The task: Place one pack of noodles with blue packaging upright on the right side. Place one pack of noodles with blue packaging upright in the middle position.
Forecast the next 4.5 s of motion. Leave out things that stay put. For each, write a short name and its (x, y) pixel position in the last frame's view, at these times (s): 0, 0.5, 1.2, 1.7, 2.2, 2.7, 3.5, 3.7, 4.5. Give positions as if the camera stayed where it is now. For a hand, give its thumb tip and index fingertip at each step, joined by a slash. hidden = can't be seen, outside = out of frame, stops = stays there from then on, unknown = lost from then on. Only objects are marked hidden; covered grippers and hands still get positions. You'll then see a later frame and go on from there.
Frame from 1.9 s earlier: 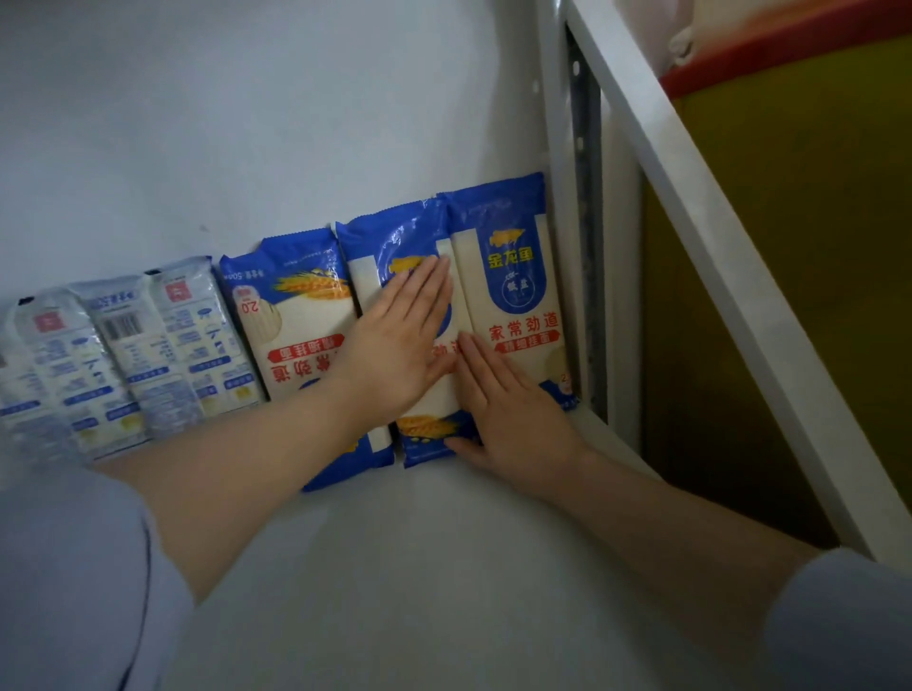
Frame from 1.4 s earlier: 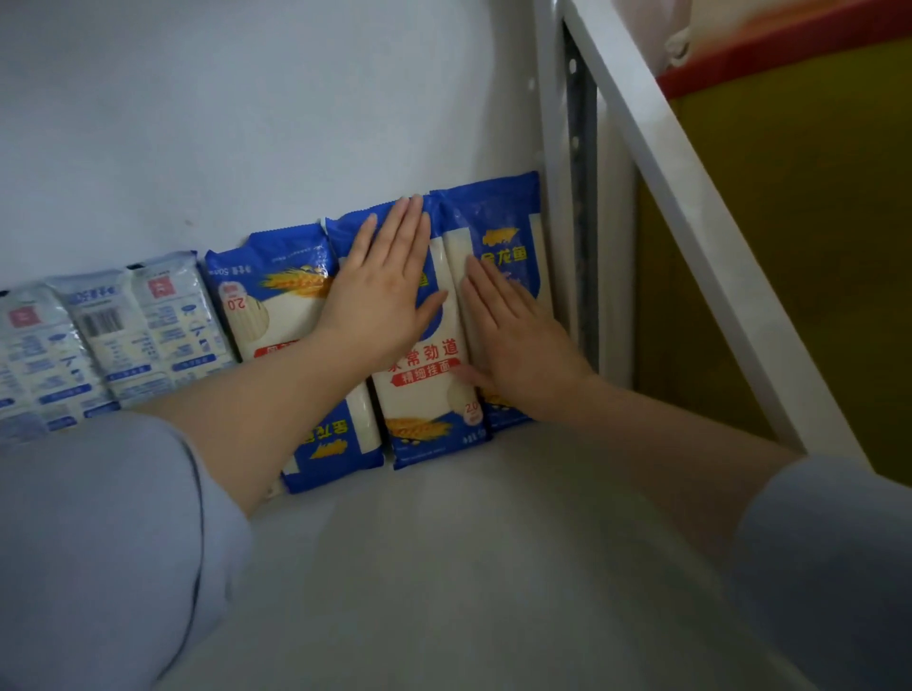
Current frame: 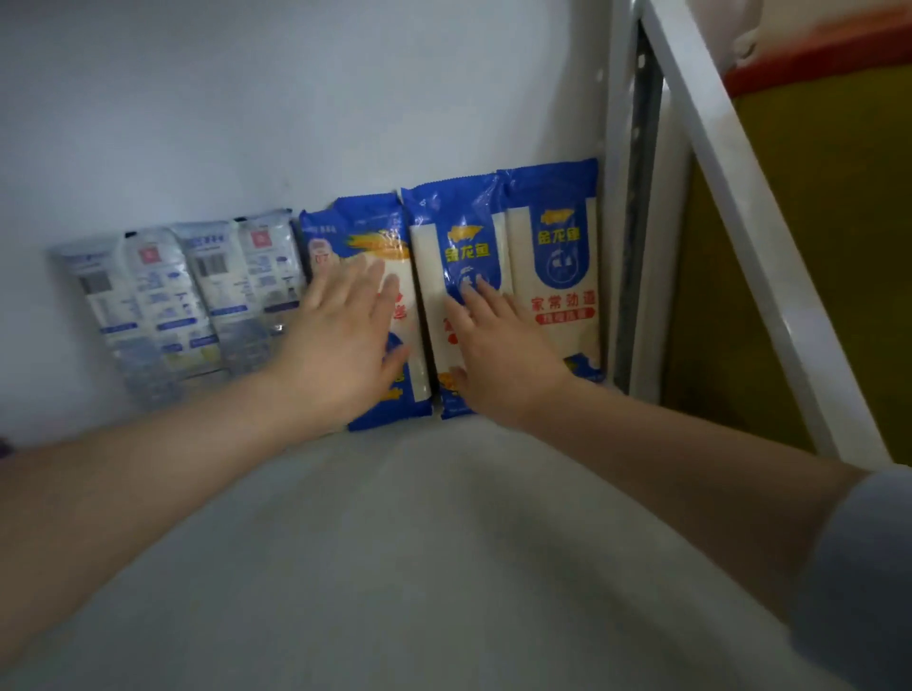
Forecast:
blue and white noodle pack: (368, 313) (368, 313) (375, 320) (359, 325) (374, 353) (355, 365) (345, 386) (368, 414) (331, 465)
left hand: (409, 337)/(386, 274) (359, 424)/(348, 405) (343, 451)/(339, 433) (473, 393)/(482, 308) (429, 451)/(436, 370) (375, 400)/(427, 421) (297, 321)/(278, 285) (329, 336)/(307, 304) (220, 219)/(270, 255)
right hand: (448, 354)/(444, 286) (384, 314)/(383, 290) (342, 280)/(344, 232) (317, 289)/(304, 244) (335, 335)/(334, 289) (355, 350)/(357, 322) (386, 536)/(375, 474) (364, 545)/(354, 485) (300, 249)/(283, 249)

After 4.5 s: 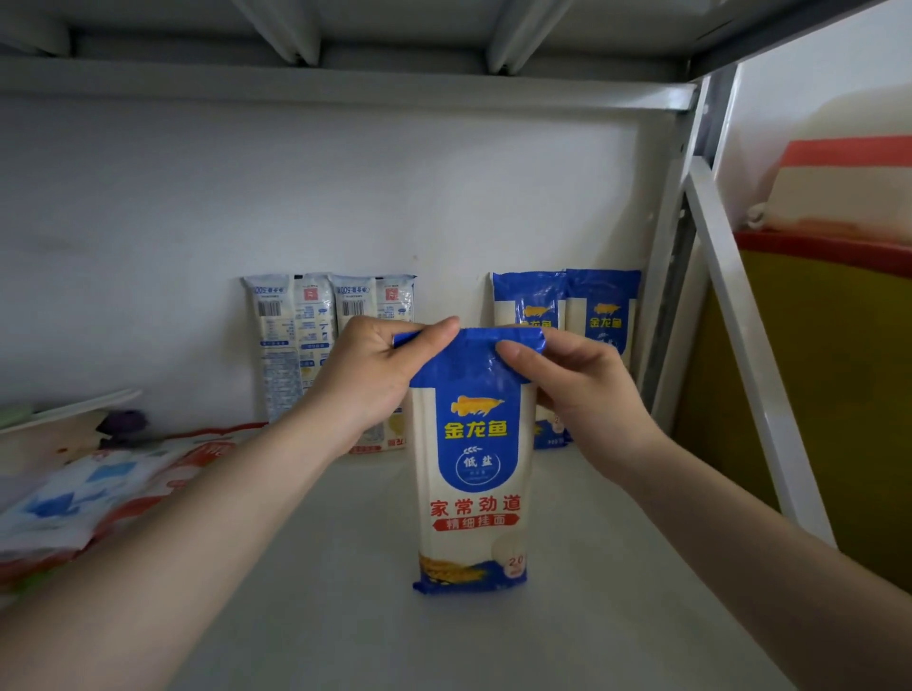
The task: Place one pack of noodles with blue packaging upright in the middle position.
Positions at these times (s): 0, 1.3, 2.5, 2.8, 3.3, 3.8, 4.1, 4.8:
blue and white noodle pack: (475, 467) (476, 433) (462, 365) stops
left hand: (455, 317)/(469, 336) (468, 543)/(459, 475) (449, 433)/(444, 405) (441, 438)/(440, 422) (439, 436)/(436, 425) (440, 436)/(437, 424) (439, 434)/(434, 425) (444, 446)/(429, 421)
right hand: (510, 345)/(496, 342) (499, 544)/(479, 501) (481, 434)/(489, 417) (494, 426)/(497, 429) (483, 283)/(481, 271) (474, 277)/(482, 272) (476, 271)/(480, 265) (473, 261)/(472, 257)

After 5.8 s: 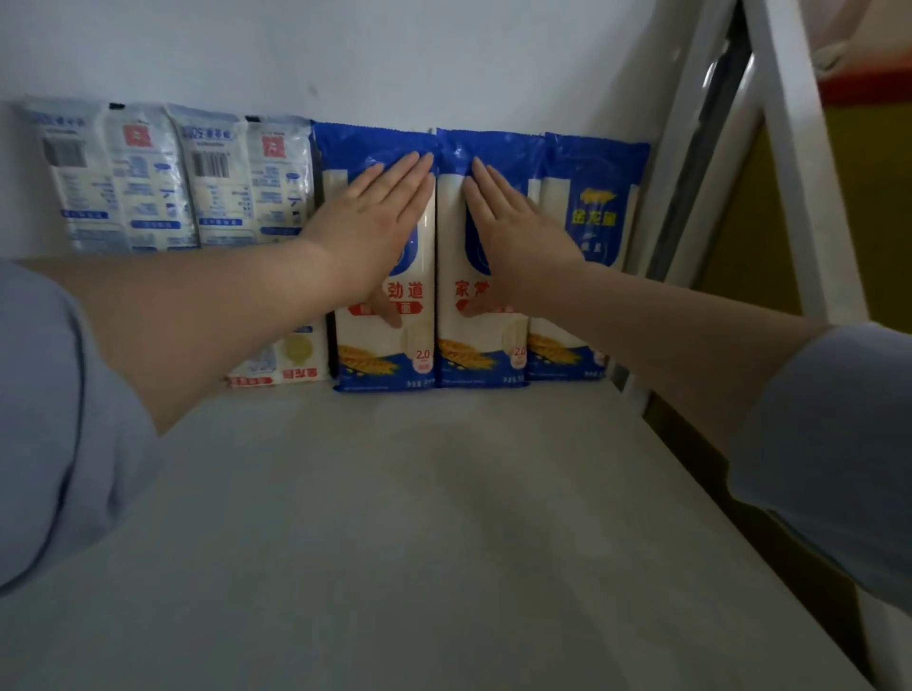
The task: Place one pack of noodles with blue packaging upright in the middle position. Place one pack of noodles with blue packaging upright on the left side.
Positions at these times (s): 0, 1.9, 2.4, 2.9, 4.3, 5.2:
blue and white noodle pack: (259, 249) (257, 252) (280, 248) (291, 305) (250, 291) (213, 435)
left hand: (411, 322)/(427, 161) (199, 343)/(178, 338) (248, 323)/(251, 290) (200, 366)/(225, 294) outside (98, 192)/(91, 105)
right hand: (461, 303)/(470, 165) (238, 317)/(266, 312) (205, 302)/(231, 318) (181, 311)/(229, 303) (203, 597)/(291, 490) (160, 131)/(192, 105)

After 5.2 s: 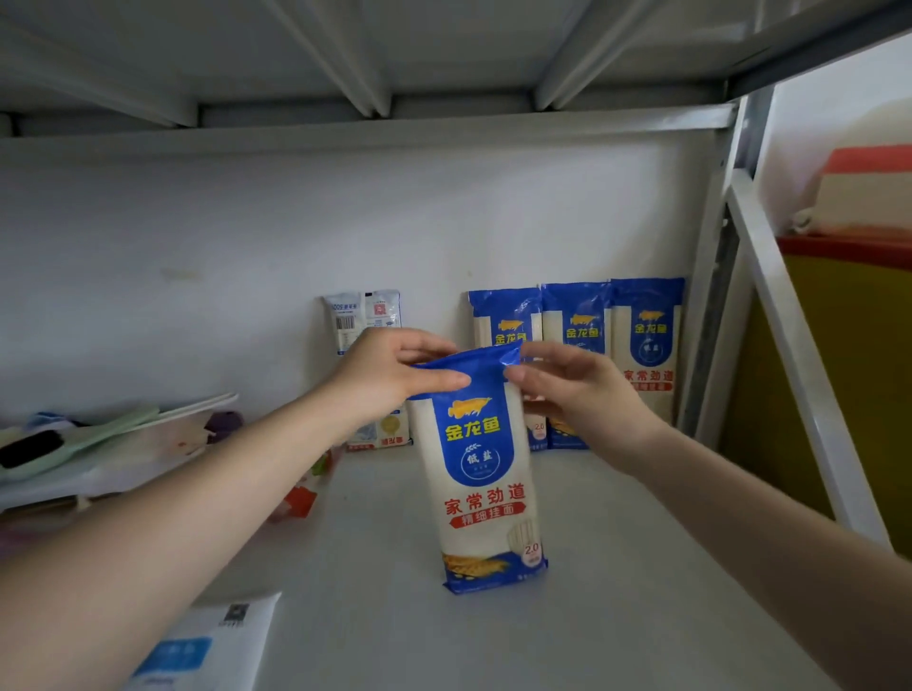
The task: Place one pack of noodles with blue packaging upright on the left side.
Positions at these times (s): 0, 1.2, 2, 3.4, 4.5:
blue and white noodle pack: (480, 470) (474, 455) (478, 456) (441, 389) (445, 375)
left hand: (466, 379)/(464, 350) (440, 342)/(452, 347) (471, 576)/(478, 518) (431, 474)/(426, 439) (439, 453)/(426, 435)
right hand: (511, 370)/(504, 352) (497, 339)/(487, 350) (488, 574)/(477, 519) (446, 468)/(452, 442) (463, 448)/(479, 443)

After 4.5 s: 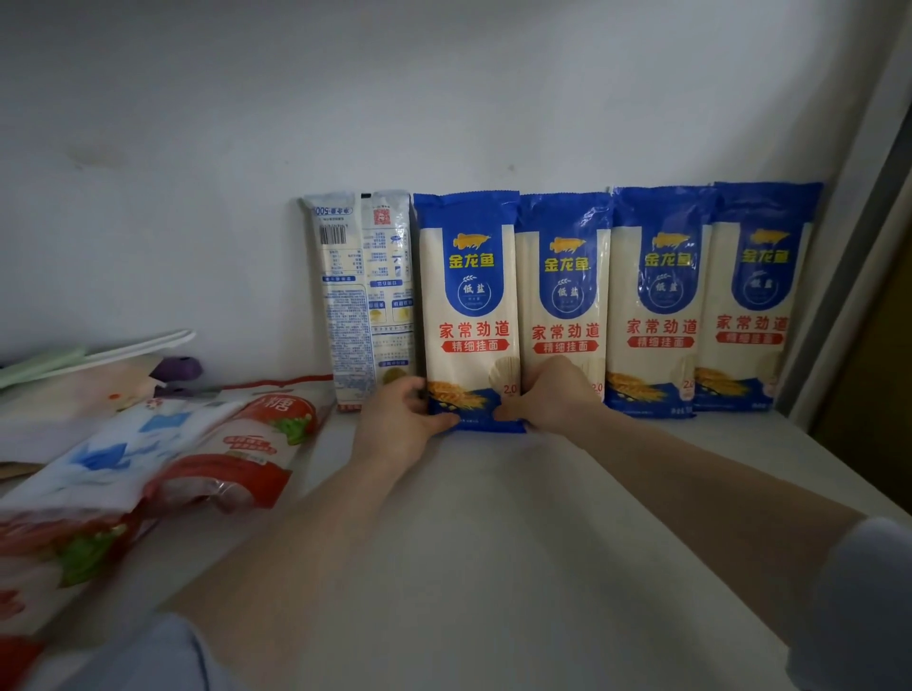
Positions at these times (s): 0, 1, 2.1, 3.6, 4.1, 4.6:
left hand: (460, 419)/(443, 394) (446, 416)/(433, 396) (439, 411)/(437, 402) (437, 408)/(432, 397) (438, 408)/(434, 400) (495, 396)/(476, 304)
right hand: (494, 413)/(516, 407) (518, 414)/(524, 397) (473, 194)/(461, 176) (514, 179)/(497, 180) (520, 176)/(516, 180) (538, 334)/(547, 236)

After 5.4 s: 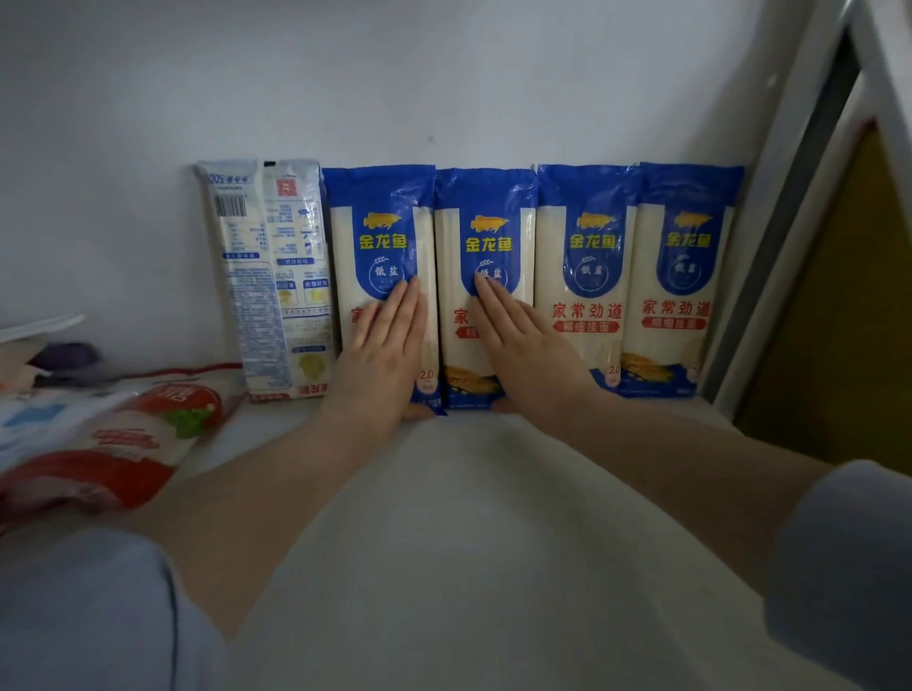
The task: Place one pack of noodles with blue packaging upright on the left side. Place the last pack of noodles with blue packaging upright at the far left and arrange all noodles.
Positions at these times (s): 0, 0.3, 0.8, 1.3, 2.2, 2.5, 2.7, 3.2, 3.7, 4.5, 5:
blue and white noodle pack: (274, 282) (274, 282) (274, 282) (274, 282) (263, 291) (238, 287) (258, 288) (341, 362) (454, 283) (428, 501) (420, 471)
left hand: (409, 359)/(420, 280) (414, 350)/(428, 279) (401, 382)/(411, 296) (293, 427)/(287, 402) (272, 326)/(270, 306) (260, 344)/(249, 317) (219, 350)/(207, 343) (234, 276)/(180, 97) (388, 197)/(379, 139) (368, 254)/(378, 235) (324, 160)/(355, 184)
right hand: (488, 382)/(475, 285) (490, 370)/(471, 282) (459, 403)/(441, 301) (345, 425)/(368, 384) (295, 332)/(293, 321) (261, 328)/(262, 329) (298, 234)/(237, 290) unknown

